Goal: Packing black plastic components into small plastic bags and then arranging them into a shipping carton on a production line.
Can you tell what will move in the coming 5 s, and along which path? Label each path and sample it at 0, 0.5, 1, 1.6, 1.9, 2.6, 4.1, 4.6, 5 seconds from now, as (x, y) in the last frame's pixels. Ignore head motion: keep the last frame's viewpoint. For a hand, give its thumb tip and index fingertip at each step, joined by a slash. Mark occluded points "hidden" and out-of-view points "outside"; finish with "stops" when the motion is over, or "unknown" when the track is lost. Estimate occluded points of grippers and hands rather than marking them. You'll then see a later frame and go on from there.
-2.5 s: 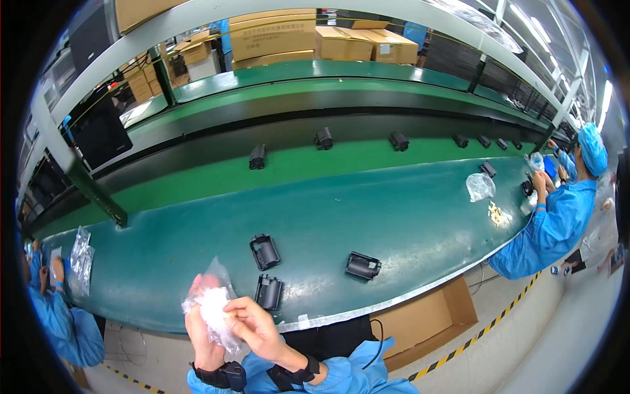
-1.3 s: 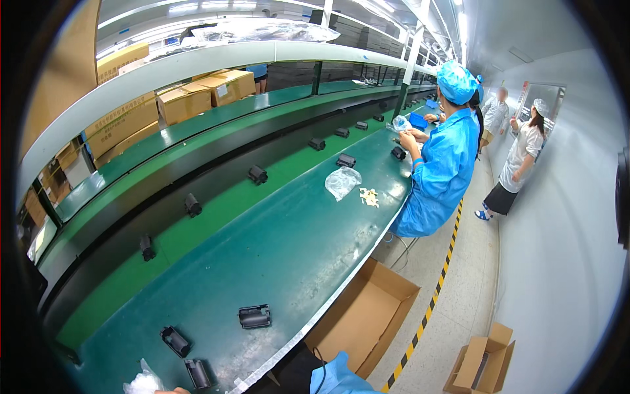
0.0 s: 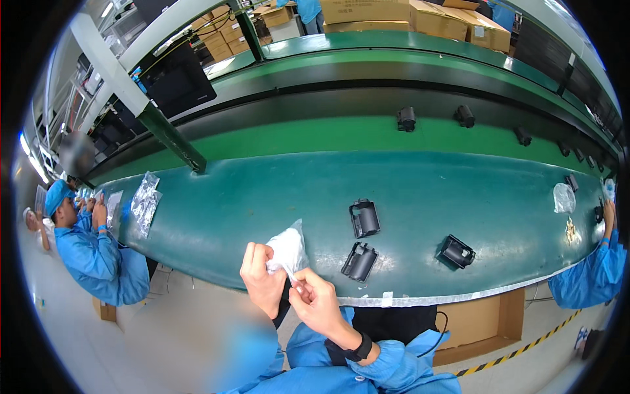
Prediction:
crumpled clear plastic bags: (286, 251) (290, 309) (306, 335) (311, 330) (307, 336) (316, 323) hidden hidden hidden
black plastic component: (456, 252) (456, 252) (456, 252) (456, 252) (456, 252) (456, 252) (456, 252) (447, 153) (405, 127)
left hand: (274, 263)/(270, 256) (285, 316)/(276, 304) (295, 338)/(293, 334) (296, 330)/(290, 322) (298, 341)/(292, 325) (316, 323)/(317, 306) (330, 319)/(326, 317) (320, 314)/(311, 315) (305, 328)/(293, 331)
right hand: (291, 289)/(296, 288) (311, 311)/(315, 311) (321, 346)/(321, 344) (327, 337)/(330, 331) (327, 336)/(329, 331) (324, 320)/(324, 314) (419, 320)/(416, 312) (452, 156)/(455, 149) (409, 119)/(420, 120)

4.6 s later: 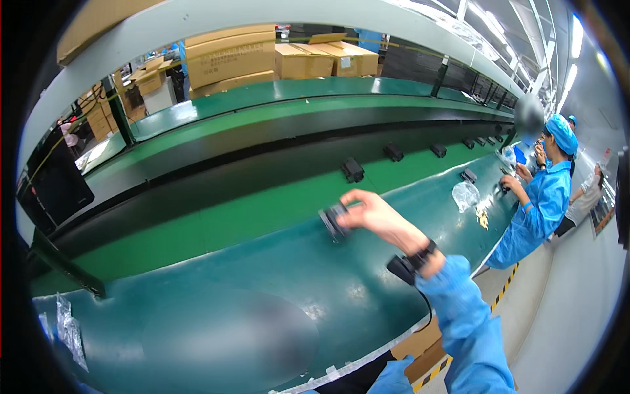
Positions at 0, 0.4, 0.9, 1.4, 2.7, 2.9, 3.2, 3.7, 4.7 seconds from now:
black plastic component: (336, 221) (284, 198) (322, 188) stops
black plastic component: hidden hidden hidden (233, 251) (212, 218) stops
black plastic component: (290, 361) (290, 361) hidden hidden (234, 364) (238, 365) (228, 340) (213, 282) (166, 234)
left hand: outside outside (306, 378)/(285, 352) (262, 378)/(249, 370) (246, 381)/(236, 376) (244, 377)/(241, 368) (233, 379)/(230, 367) (195, 374)/(186, 371) (194, 377)/(191, 377)
right hand: (341, 219)/(342, 209) (286, 187)/(297, 182) (294, 320)/(281, 313) (238, 259)/(240, 254) (248, 266)/(242, 256) (271, 342)/(250, 333) (240, 384)/(234, 375) (222, 290)/(220, 278) (163, 229)/(167, 234)

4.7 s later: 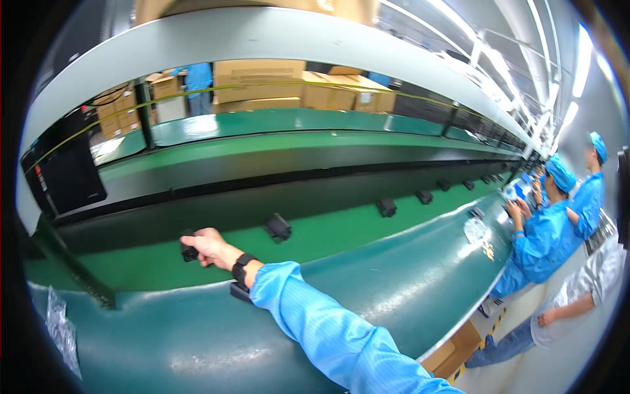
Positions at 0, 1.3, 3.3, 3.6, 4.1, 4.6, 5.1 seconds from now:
black plastic component: (190, 246) (320, 251) stops
flat cardboard sheet: hidden hidden (482, 351) (513, 338) (560, 315) (536, 117) (491, 63)
left hand: outside outside/(210, 386) outside outside outside outside outside
right hand: (185, 240)/(187, 246) (429, 318)/(428, 296) (443, 372)/(444, 373) (458, 374)/(458, 376) (531, 362)/(538, 350) (526, 149)/(525, 143) (454, 73)/(448, 81)

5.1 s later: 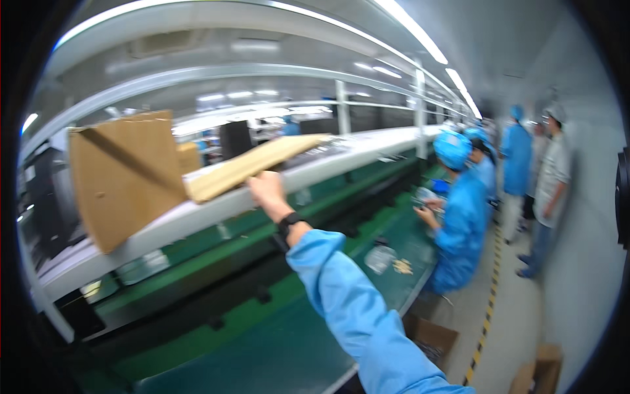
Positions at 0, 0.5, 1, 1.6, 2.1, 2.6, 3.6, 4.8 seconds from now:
bunch of bagged black components: (396, 393) (396, 393) (396, 393) (396, 393) (396, 393) (396, 393) outside outside
left hand: outside outside outside outside outside outside/(375, 393) outside outside
right hand: (249, 182)/(250, 189) (385, 309)/(386, 311) (428, 300)/(427, 300) (490, 323)/(488, 323) (501, 337)/(499, 333) (516, 361)/(514, 349) outside outside

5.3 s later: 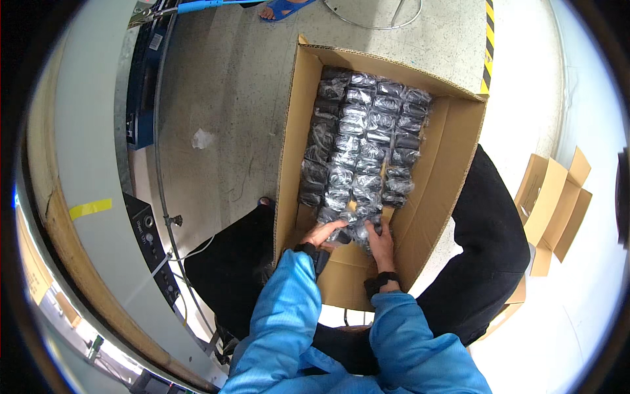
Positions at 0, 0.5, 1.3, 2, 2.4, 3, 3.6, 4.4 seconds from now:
bunch of bagged black components: (349, 227) (359, 215) (142, 357) (135, 341) stops
bunch of bagged black components: (356, 185) (356, 185) (356, 185) (356, 185) (367, 185) (360, 173) (356, 177) (258, 383)
left hand: (348, 219)/(348, 223) (356, 216)/(344, 211) (130, 359)/(135, 357) (323, 368)/(312, 359) (342, 180)/(337, 184) (327, 160)/(340, 161) (330, 174)/(338, 172) outside/(226, 393)
right hand: (369, 221)/(383, 221) (374, 225)/(378, 220) (127, 357)/(121, 339) (390, 198)/(386, 196) (387, 181)/(395, 189) (393, 184)/(382, 182) (376, 186)/(376, 183) outside

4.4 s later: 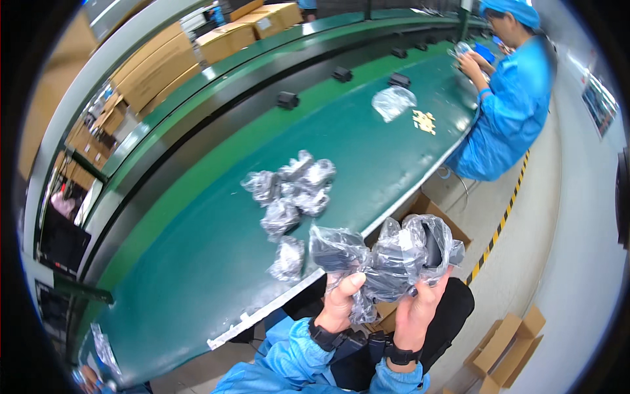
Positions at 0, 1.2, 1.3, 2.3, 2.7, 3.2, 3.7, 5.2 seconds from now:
bunch of bagged black components: (290, 199) (290, 199) (290, 199) (290, 199) (290, 199) (290, 199) (290, 199) (238, 231)
bunch of bagged black components: (384, 258) (296, 227) (296, 227) (296, 227) (296, 227) (296, 227) hidden (265, 207)
bunch of bagged black components: (419, 246) (419, 246) (419, 246) (405, 247) (407, 248) (441, 246) (292, 236) (302, 222)
left hand: (359, 277)/(365, 251) (365, 299)/(362, 290) (378, 294)/(375, 285) (377, 248)/(371, 245) (373, 244)/(377, 247) (397, 252)/(408, 242) (258, 251)/(262, 239) (329, 278)/(324, 263)
right hand: (415, 276)/(441, 247) (409, 252)/(403, 245) (412, 256)/(406, 251) (414, 265)/(407, 260) (413, 273)/(408, 264) (453, 282)/(453, 257) (351, 248)/(333, 219) (321, 179)/(322, 164)

